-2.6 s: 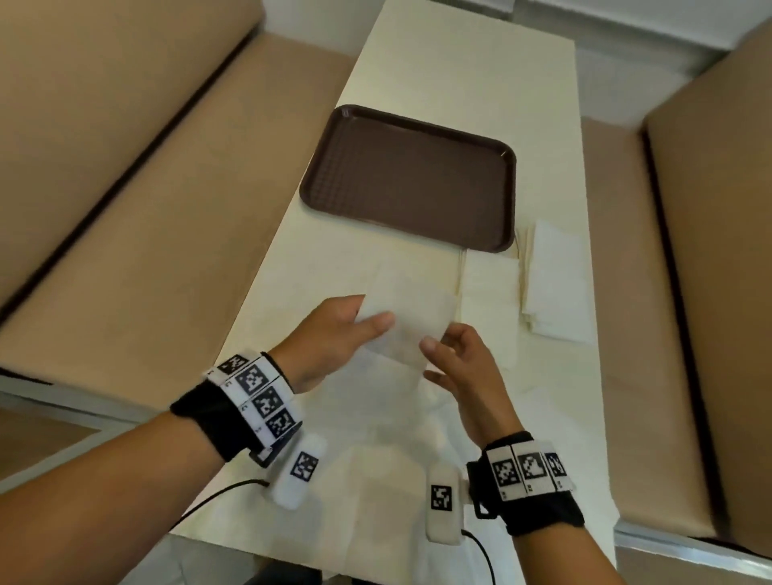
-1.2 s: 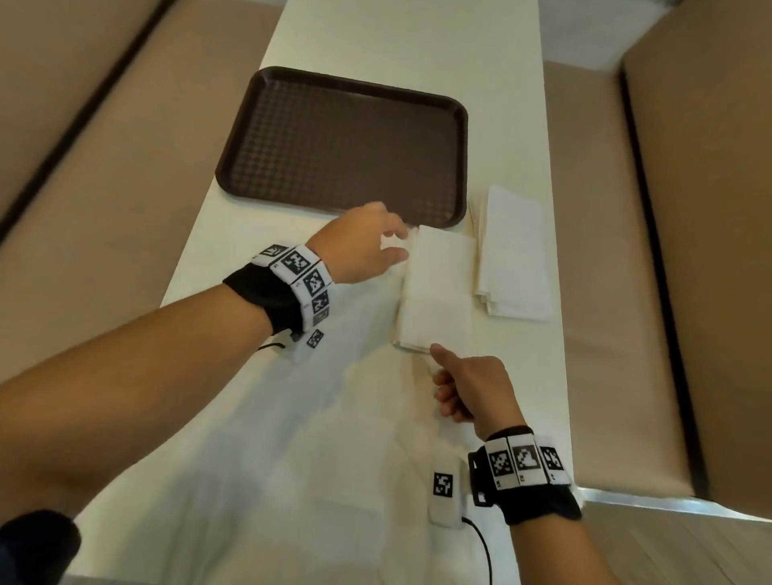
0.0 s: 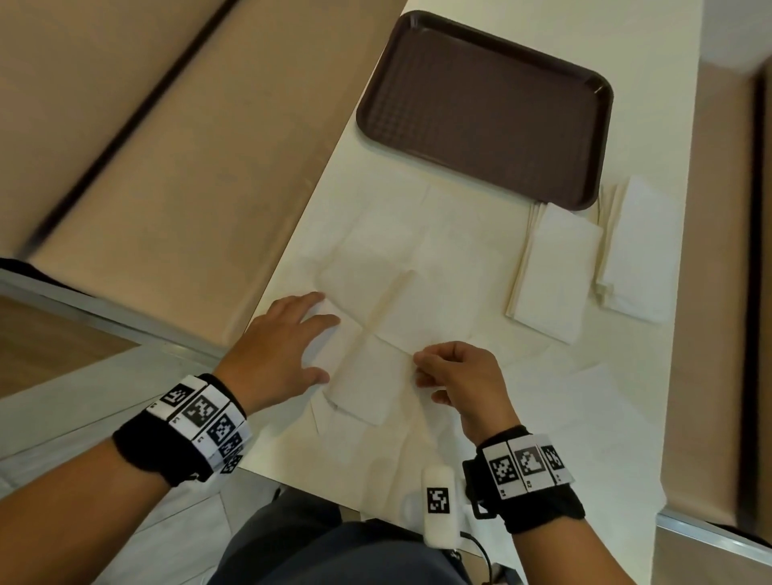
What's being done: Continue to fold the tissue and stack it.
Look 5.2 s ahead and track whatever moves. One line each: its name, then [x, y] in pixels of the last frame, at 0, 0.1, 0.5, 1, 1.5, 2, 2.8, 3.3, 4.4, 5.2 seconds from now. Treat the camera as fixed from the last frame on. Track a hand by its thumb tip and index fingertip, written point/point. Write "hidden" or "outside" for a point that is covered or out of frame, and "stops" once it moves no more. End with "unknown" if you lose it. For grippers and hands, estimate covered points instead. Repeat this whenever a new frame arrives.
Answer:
white paper tissue: [372, 335] [371, 334] [393, 339] [453, 352] [507, 335] [528, 365] [568, 278] [563, 274] stops
white paper tissue: hidden hidden hidden hidden hidden hidden hidden hidden [378, 349] [414, 367]
left hand: [332, 374]/[337, 315] [333, 375]/[338, 315] [365, 345]/[359, 295] [433, 327]/[430, 300] [505, 353]/[497, 304] [515, 301]/[529, 290] [550, 242]/[566, 215] [546, 241]/[563, 221] [340, 390]/[339, 326] [371, 357]/[376, 333]
right hand: [418, 353]/[424, 354] [415, 350]/[427, 345] [420, 347]/[410, 330] [512, 357]/[483, 322] [527, 333]/[519, 320] [553, 340]/[535, 319] [570, 323]/[562, 329] [568, 314]/[564, 337] [407, 374]/[424, 353] [464, 324]/[468, 331]

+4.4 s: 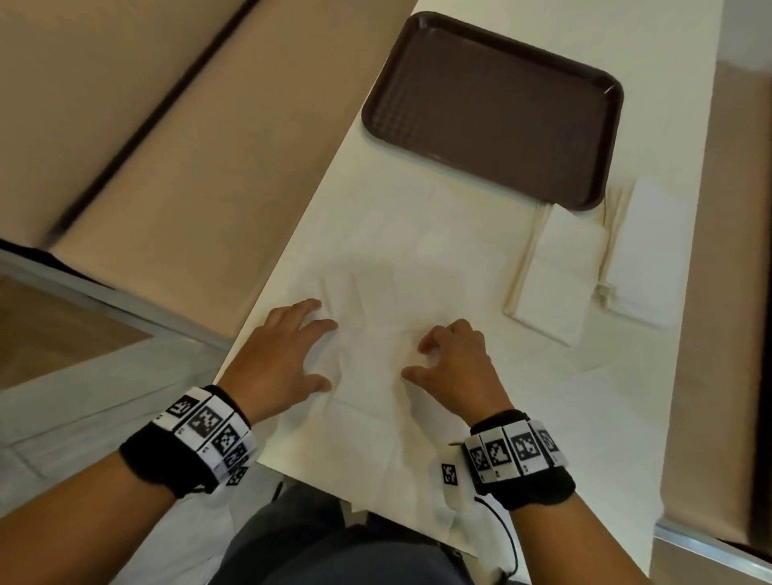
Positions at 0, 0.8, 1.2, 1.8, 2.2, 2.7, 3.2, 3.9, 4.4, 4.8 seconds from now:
white paper tissue: [374, 344] [407, 362] [436, 359] [442, 384] [491, 355] [565, 273] stops
left hand: [334, 383]/[335, 319] [363, 350]/[369, 327] [393, 332]/[390, 311] [426, 348]/[429, 343] [494, 328]/[522, 319] [557, 246]/[578, 222] [543, 244]/[558, 217] [506, 236]/[505, 217] [377, 415]/[384, 379] [376, 414]/[386, 381]
right hand: [401, 369]/[420, 349] [457, 320]/[461, 327] [494, 319]/[497, 329] [523, 370]/[500, 364] [562, 306]/[541, 300] [557, 322]/[550, 334] [565, 312]/[571, 332] [583, 315]/[593, 350] [465, 415]/[459, 383] [459, 421]/[459, 406]

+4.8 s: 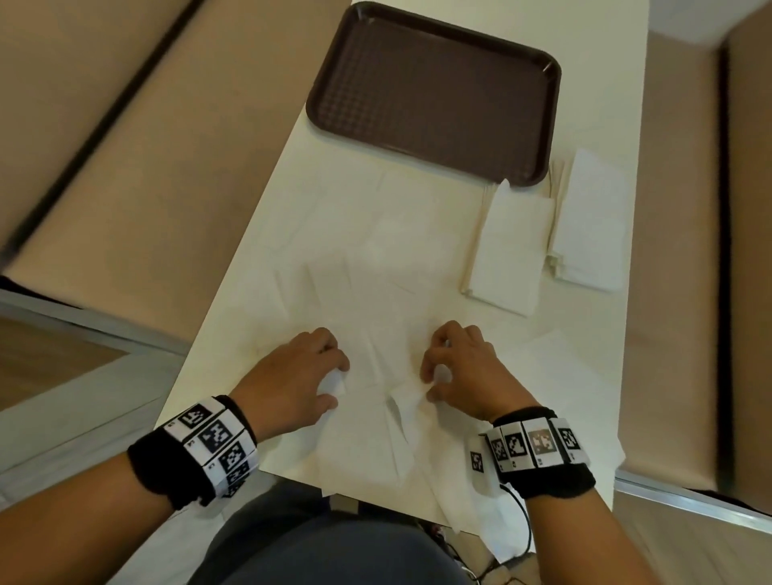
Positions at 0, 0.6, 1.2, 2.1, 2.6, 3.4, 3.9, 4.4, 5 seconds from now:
white paper tissue: [386, 392] [425, 421] [399, 360] [478, 318] [569, 234] [576, 228] [587, 227] [622, 221] [622, 221]
left hand: [341, 398]/[350, 365] [424, 410]/[406, 369] [368, 335]/[368, 316] [427, 303]/[454, 279] [497, 220]/[516, 195] [502, 221]/[509, 202] [503, 216]/[494, 185] [491, 372]/[491, 346] [529, 362]/[520, 344]
right hand: [423, 397]/[422, 383] [436, 359]/[434, 356] [437, 328]/[431, 324] [531, 276]/[482, 282] [496, 297]/[492, 301] [524, 291]/[530, 301] [534, 288]/[543, 302] [548, 344]/[560, 343] [545, 319]/[554, 313]

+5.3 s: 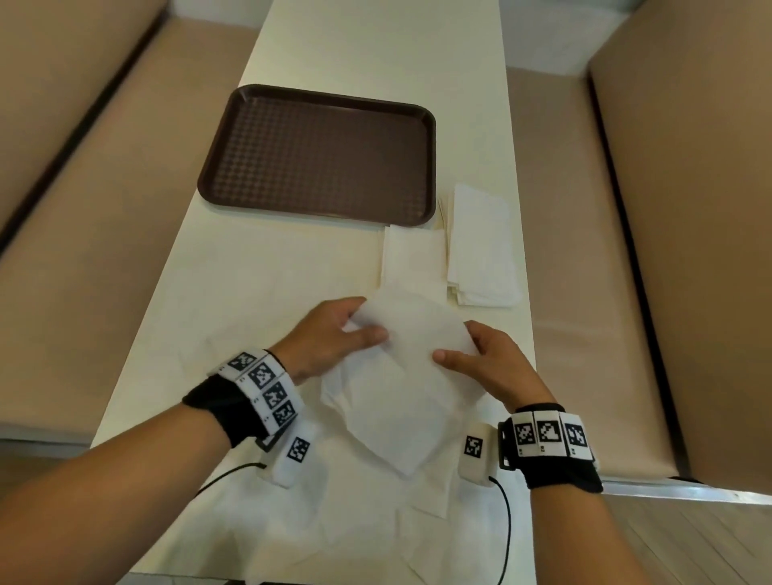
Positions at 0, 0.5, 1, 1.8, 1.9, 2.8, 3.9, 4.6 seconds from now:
white paper tissue: [402, 376] [396, 352] [406, 328] [426, 265] [423, 272] stops
white paper tissue: hidden hidden hidden hidden hidden [420, 424] [432, 345] [436, 377]
left hand: [385, 331]/[384, 321] [397, 362]/[406, 352] [379, 314]/[396, 297] [398, 261]/[400, 236] [406, 276]/[405, 254] [418, 413]/[420, 388] [374, 330]/[386, 318] [429, 359]/[450, 371]
right hand: [434, 350]/[443, 338] [412, 345]/[402, 329] [438, 304]/[412, 309] [438, 317]/[445, 337] [445, 340]/[461, 342] [432, 354]/[435, 350] [487, 345]/[481, 329] [480, 343]/[464, 344]

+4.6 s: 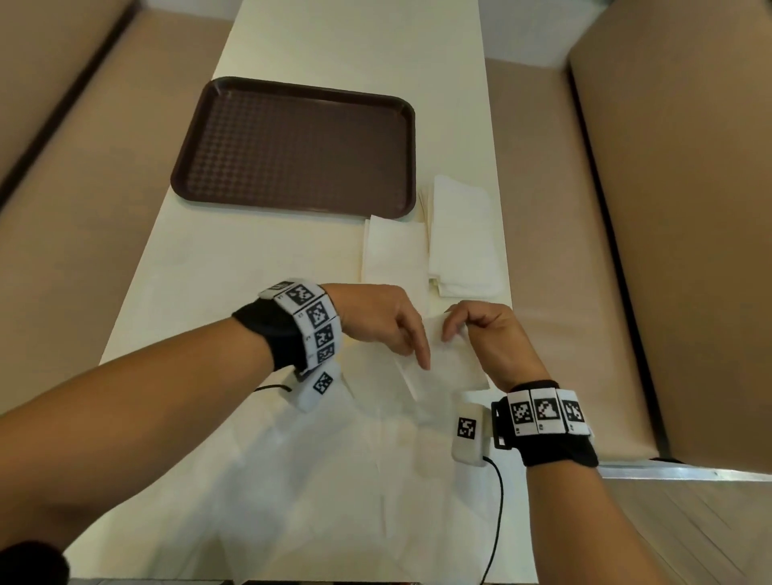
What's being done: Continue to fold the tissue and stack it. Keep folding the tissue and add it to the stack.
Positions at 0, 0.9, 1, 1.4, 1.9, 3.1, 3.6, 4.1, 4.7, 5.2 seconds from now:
white paper tissue: [416, 368] [399, 262] [399, 255] [401, 259] [403, 263] [415, 269] [415, 269] [415, 269] [415, 269] hidden
white paper tissue: hidden hidden hidden hidden hidden [427, 421] [404, 327] [395, 357] [402, 381] [400, 276]
left hand: [412, 351]/[432, 362] [375, 246]/[394, 234] [378, 240]/[390, 229] [391, 256]/[395, 227] [398, 287]/[399, 250] [392, 370]/[386, 365] [351, 300]/[359, 298] [339, 322]/[345, 310] [392, 346]/[415, 352] [374, 262]/[388, 233]
right hand: [462, 334]/[445, 334] [407, 319]/[405, 310] [409, 316]/[414, 312] [409, 315]/[425, 312] [416, 311]/[428, 315] [445, 366]/[459, 355] [441, 368]/[447, 350] [440, 339]/[437, 329] [443, 318]/[438, 298] [406, 319]/[408, 327]

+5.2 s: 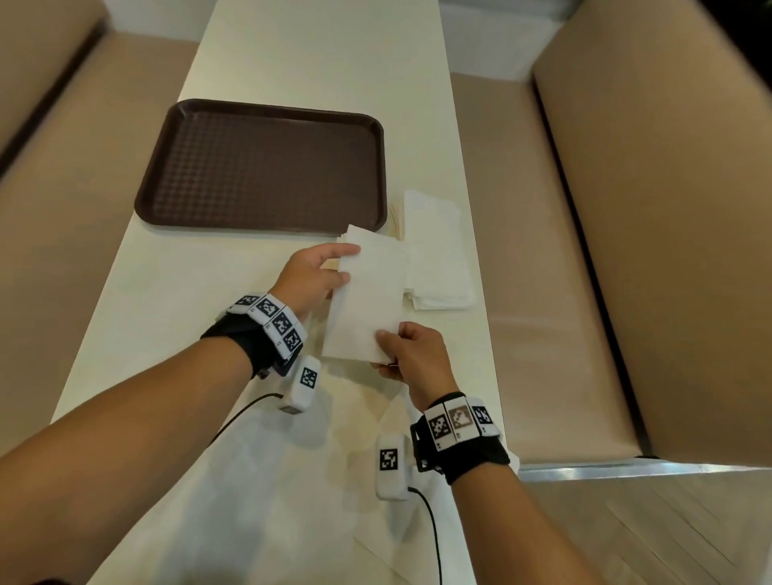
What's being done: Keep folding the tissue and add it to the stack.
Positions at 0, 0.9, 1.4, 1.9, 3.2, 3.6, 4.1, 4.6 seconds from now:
white paper tissue: hidden hidden hidden [396, 450] [390, 377] [375, 320] [365, 290] [369, 292]
left hand: [346, 279]/[358, 250] [375, 305]/[373, 268] [372, 374]/[371, 346] [384, 435]/[388, 382] [373, 366]/[389, 366] [361, 313]/[370, 283] [339, 259]/[353, 242] [352, 270]/[358, 249]
right hand: [380, 335]/[382, 343] [411, 340]/[420, 342] [419, 409]/[415, 408] [396, 422]/[396, 397] [408, 342]/[401, 333] [381, 345]/[376, 334] [386, 321]/[389, 338] [391, 318]/[397, 344]

